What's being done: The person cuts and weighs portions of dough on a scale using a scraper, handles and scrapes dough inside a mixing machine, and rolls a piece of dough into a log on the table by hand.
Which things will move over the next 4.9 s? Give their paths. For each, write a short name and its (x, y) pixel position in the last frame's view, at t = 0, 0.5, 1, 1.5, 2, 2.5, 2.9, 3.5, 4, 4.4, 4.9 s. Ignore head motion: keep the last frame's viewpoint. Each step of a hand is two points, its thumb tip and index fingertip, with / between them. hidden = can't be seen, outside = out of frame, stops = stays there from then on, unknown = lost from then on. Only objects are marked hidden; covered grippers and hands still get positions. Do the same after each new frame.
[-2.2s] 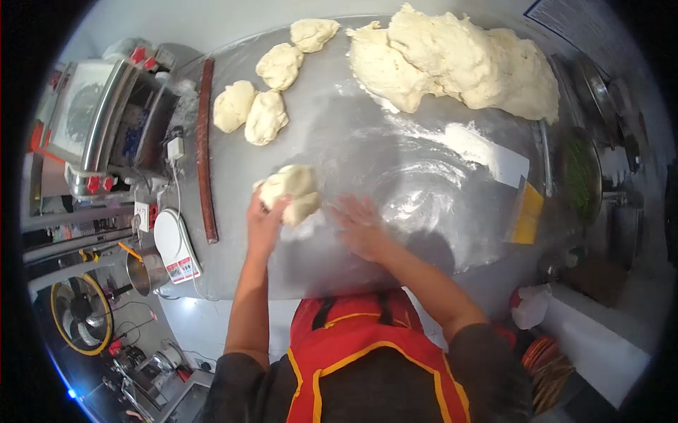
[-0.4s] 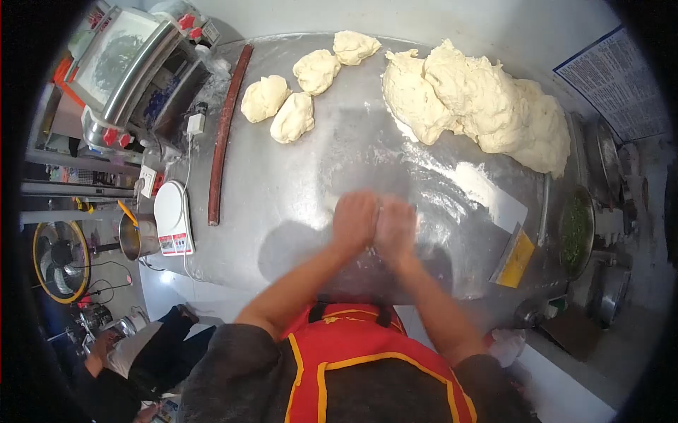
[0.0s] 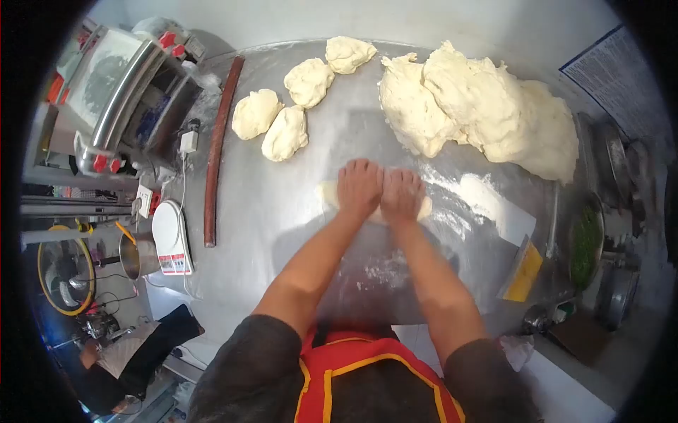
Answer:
piece of pale dough: (376, 202) (368, 223) (358, 252) (365, 203) (358, 212) (350, 244) (366, 189) (353, 196) (344, 222) (349, 190) (346, 198)
left hand: (379, 172)/(374, 170) (371, 221)/(368, 211) (364, 262)/(360, 243) (366, 176)/(356, 151) (369, 210)/(366, 189) (350, 249)/(348, 229) (348, 161)/(341, 145) (332, 177)/(327, 155) (324, 235)/(325, 212) (334, 168)/(332, 157) (370, 123)/(371, 115)
right hand: (387, 186)/(390, 181) (379, 222)/(383, 205) (363, 265)/(367, 248) (372, 179)/(375, 159) (362, 208)/(367, 188) (357, 226)/(361, 205) (363, 165)/(367, 148) (341, 172)/(351, 148) (319, 233)/(329, 206) (325, 180)/(329, 157) (323, 251)/(324, 229)

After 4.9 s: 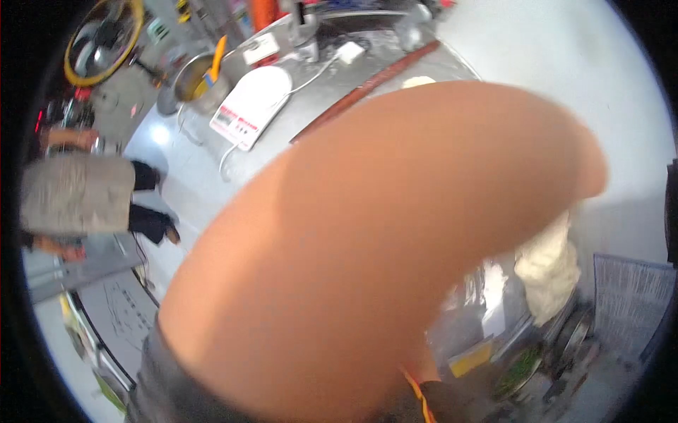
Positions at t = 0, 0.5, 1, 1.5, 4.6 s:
piece of pale dough: (439, 218) (435, 221) (426, 238) (409, 261) (391, 233)
left hand: (536, 211)/(534, 205) (444, 194)/(453, 185) (436, 230)/(444, 211) (391, 278)/(414, 261) (391, 222)/(390, 201)
right hand: (390, 238)/(408, 224) (446, 191)/(464, 187) (425, 243)/(439, 232) (417, 301)/(440, 294) (421, 238)/(433, 229)

